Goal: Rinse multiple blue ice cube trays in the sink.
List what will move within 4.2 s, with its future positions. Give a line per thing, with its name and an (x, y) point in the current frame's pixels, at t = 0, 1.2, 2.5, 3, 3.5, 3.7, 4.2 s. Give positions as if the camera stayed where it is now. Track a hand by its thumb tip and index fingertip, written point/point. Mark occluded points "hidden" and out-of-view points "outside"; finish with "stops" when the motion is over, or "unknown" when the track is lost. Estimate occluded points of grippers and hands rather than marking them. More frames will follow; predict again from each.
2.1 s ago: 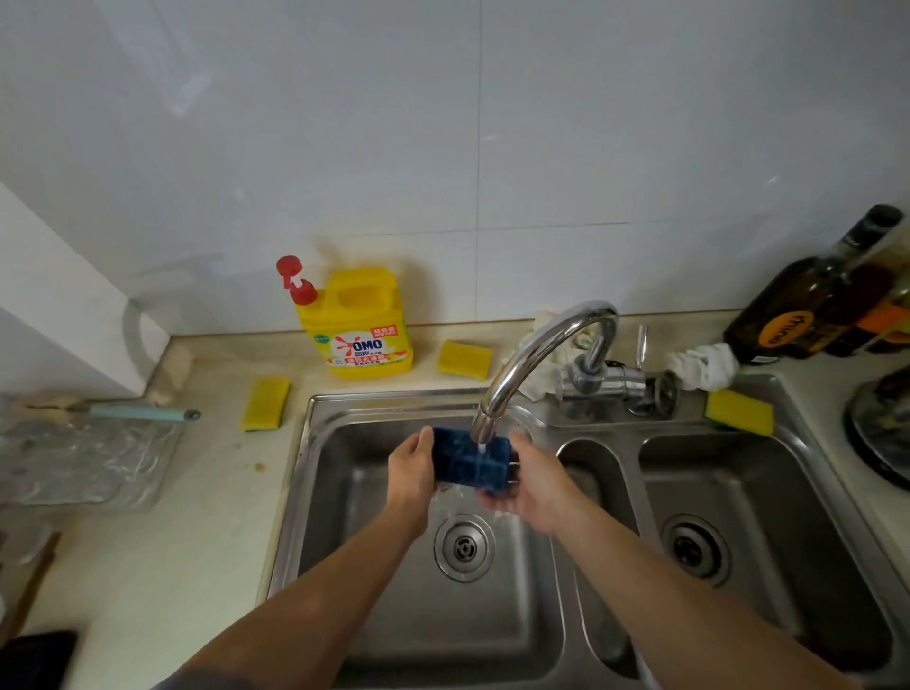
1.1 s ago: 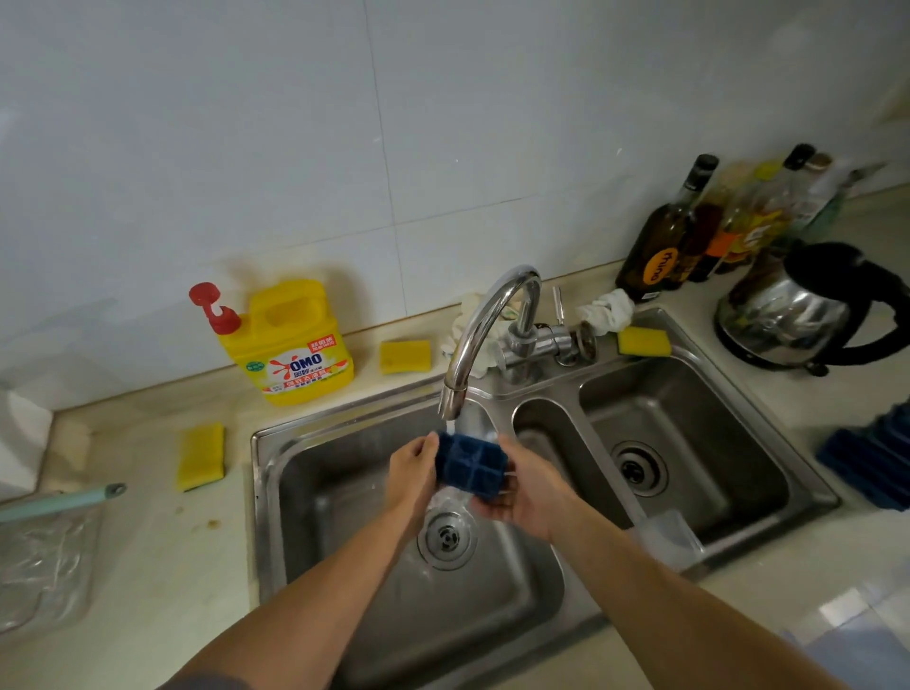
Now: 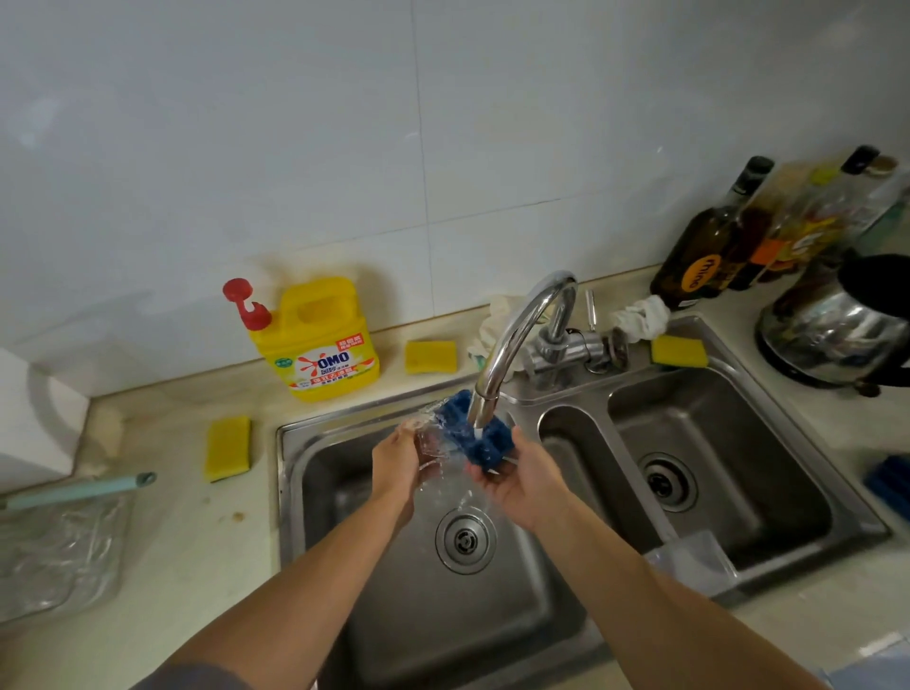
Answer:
blue ice cube tray: (473, 430) (499, 462) (789, 352) (776, 443) (777, 426) (786, 427) outside
left hand: (414, 431)/(432, 433) (458, 439)/(474, 444) (798, 378)/(784, 319) (727, 461)/(708, 428) (725, 439)/(725, 398) (758, 428)/(762, 396) (904, 403)/outside
right hand: (502, 431)/(481, 442) (533, 454)/(519, 466) (822, 411)/(838, 372) (823, 476)/(818, 448) (818, 455)/(815, 436) (841, 439)/(849, 433) outside

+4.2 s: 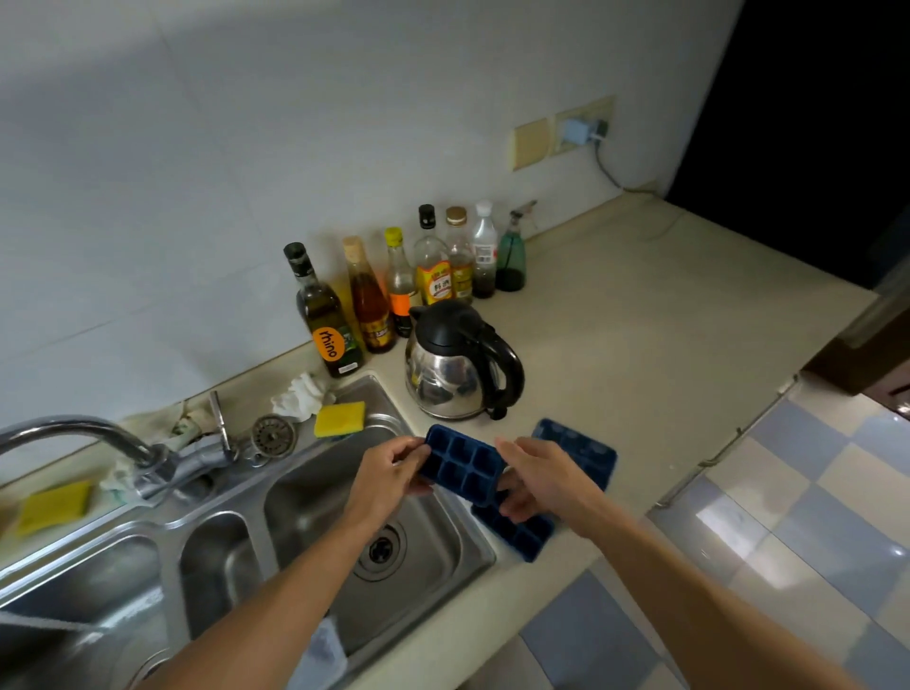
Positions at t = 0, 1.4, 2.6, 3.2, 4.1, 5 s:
blue ice cube tray: (462, 464) (513, 504) stops
blue ice cube tray: (579, 452) (369, 488) (34, 625) (35, 622) outside (31, 629)
clear plastic tray lid: (580, 447) (364, 478) (56, 613) (188, 580) outside hidden
left hand: (424, 448)/(434, 447) (327, 476)/(382, 472) (41, 572)/(89, 590) (43, 606)/(54, 613) outside/(23, 616) (19, 639)/(44, 614)
right hand: (496, 438)/(492, 467) (363, 521)/(372, 474) (11, 607)/(45, 606) (161, 607)/(192, 577) (270, 672)/(239, 605) (55, 619)/(56, 603)

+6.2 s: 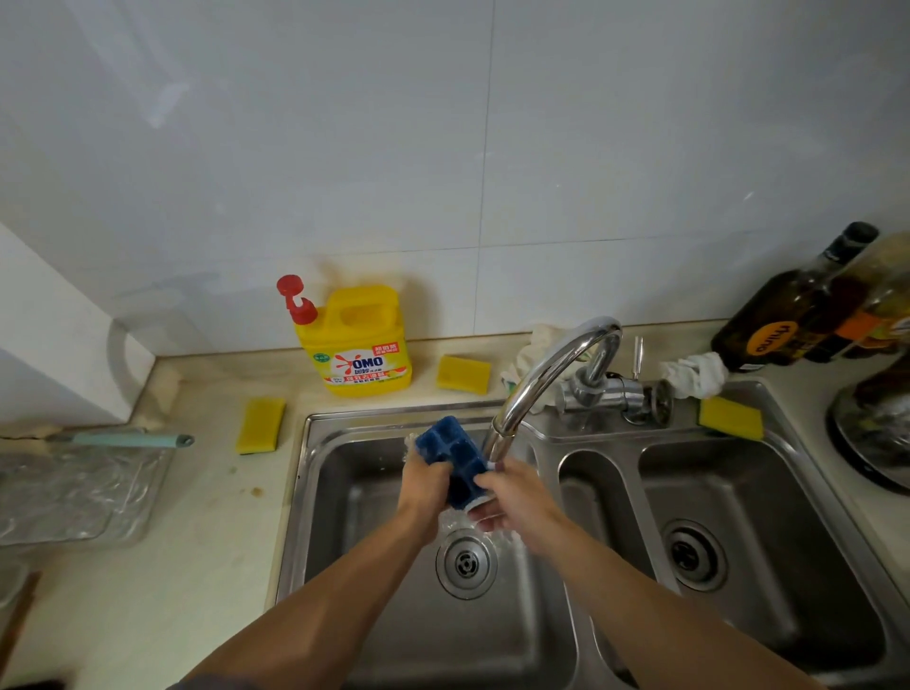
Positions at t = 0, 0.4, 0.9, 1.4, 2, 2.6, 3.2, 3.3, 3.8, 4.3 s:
blue ice cube tray: (455, 460) (469, 465) (475, 475) (495, 477) (474, 486) (476, 470) (491, 479) (488, 481) (514, 482) (474, 469)
left hand: (451, 476)/(457, 450) (460, 468)/(469, 451) (470, 478)/(481, 462) (475, 490)/(489, 458) (444, 481)/(474, 468) (455, 484)/(465, 455) (458, 449)/(478, 461) (440, 443)/(474, 465) (430, 441)/(474, 470) (415, 434)/(456, 459)
right hand: (476, 480)/(476, 473) (487, 489)/(477, 486) (492, 499)/(486, 489) (500, 481)/(501, 457) (509, 478)/(502, 459) (503, 472)/(492, 456) (511, 451)/(514, 463) (514, 447)/(505, 463) (539, 451)/(527, 465) (515, 438)/(496, 452)

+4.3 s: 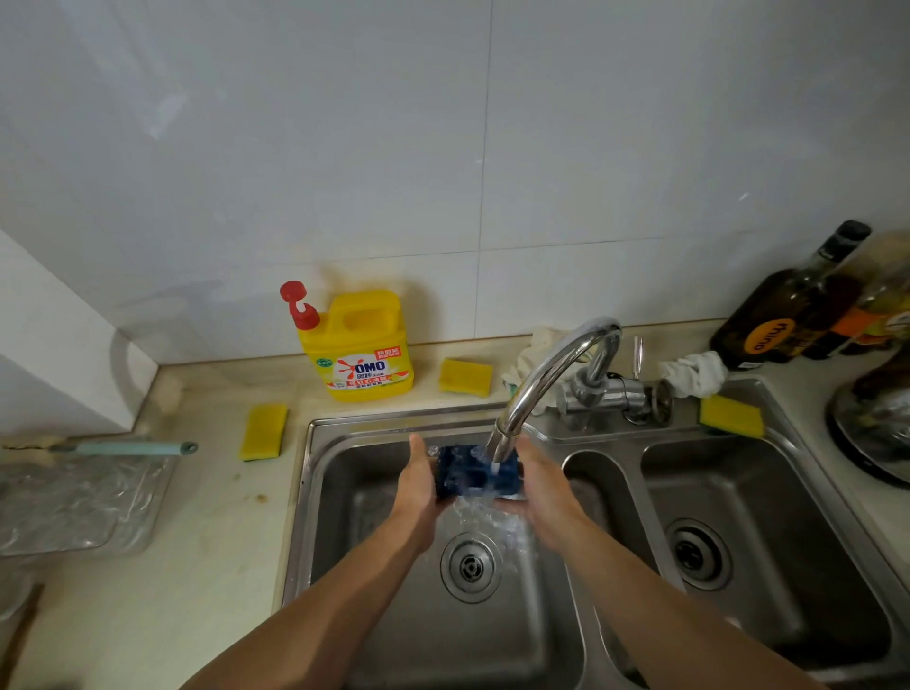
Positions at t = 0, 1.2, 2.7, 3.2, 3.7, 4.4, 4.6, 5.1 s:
blue ice cube tray: (478, 471) (510, 487) (482, 468) (495, 467) (513, 471) (492, 476) (520, 473) (479, 489)
left hand: (419, 437)/(460, 461) (426, 451)/(477, 477) (419, 423)/(457, 437) (454, 442)/(484, 459) (451, 432)/(485, 452) (434, 444)/(468, 463) (469, 438)/(507, 464) (447, 458)/(458, 462)
right hand: (518, 439)/(500, 454) (540, 457)/(522, 473) (535, 447)/(504, 465) (554, 432)/(522, 447) (554, 447)/(530, 466) (541, 433)/(518, 450) (571, 433)/(548, 448) (525, 474)/(505, 495)

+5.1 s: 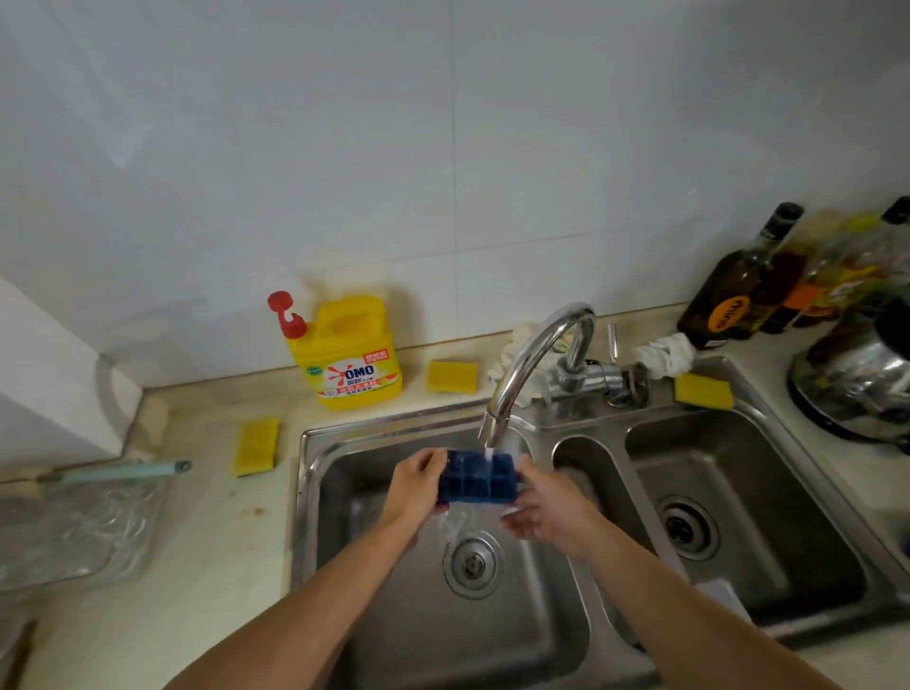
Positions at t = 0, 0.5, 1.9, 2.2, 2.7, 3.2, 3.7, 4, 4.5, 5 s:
blue ice cube tray: (476, 477) (507, 459) (747, 474) (874, 401) (873, 468) (843, 499) outside outside outside outside
left hand: (443, 450)/(454, 453) (470, 437)/(486, 440) (600, 496)/(596, 509) (674, 507)/(683, 522) (748, 505)/(738, 500) (822, 483)/(838, 463) outside outside outside outside/(895, 480)
right hand: (519, 459)/(501, 481) (554, 435)/(532, 464) (761, 495)/(787, 468) outside outside outside/(902, 508) outside outside outside outside

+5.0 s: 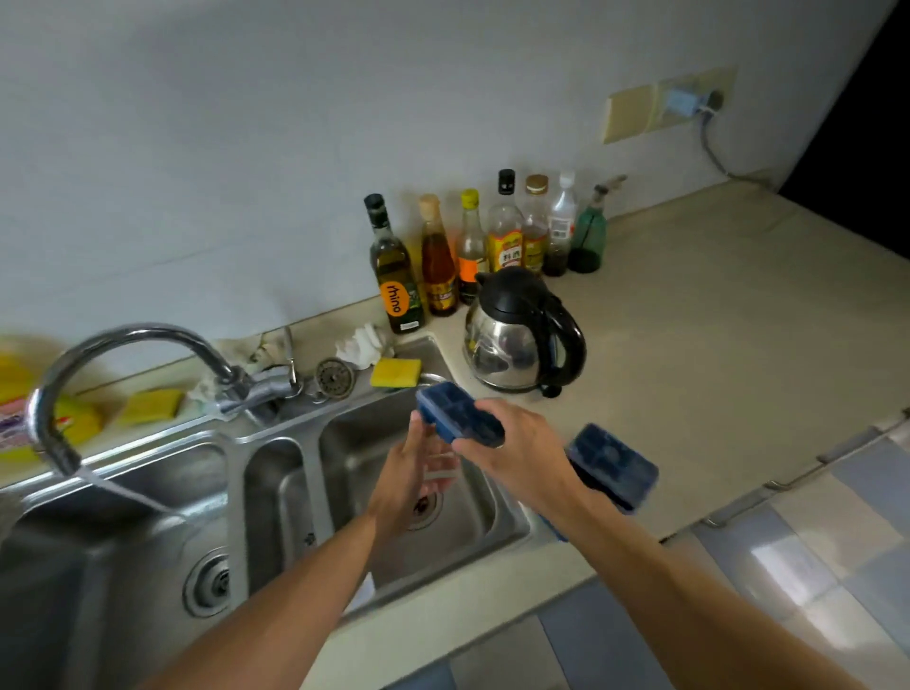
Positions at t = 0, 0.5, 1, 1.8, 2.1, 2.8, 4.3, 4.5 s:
blue ice cube tray: (458, 415) (159, 490) (111, 503) (118, 497) (115, 496) (96, 505) (115, 506) (106, 507)
clear plastic tray lid: (458, 407) (131, 484) (57, 496) (30, 488) (5, 488) (38, 446) outside outside
left hand: (420, 410)/(452, 428) (140, 471)/(189, 479) (107, 470)/(143, 499) (123, 475)/(148, 494) (124, 473)/(145, 493) (79, 477)/(112, 506) (113, 480)/(134, 486) (103, 484)/(134, 480)
right hand: (454, 439)/(472, 401) (128, 515)/(175, 490) (80, 508)/(122, 493) (88, 498)/(115, 479) (89, 493)/(114, 473) (186, 458)/(196, 472) (200, 518)/(224, 479) (111, 510)/(150, 488)

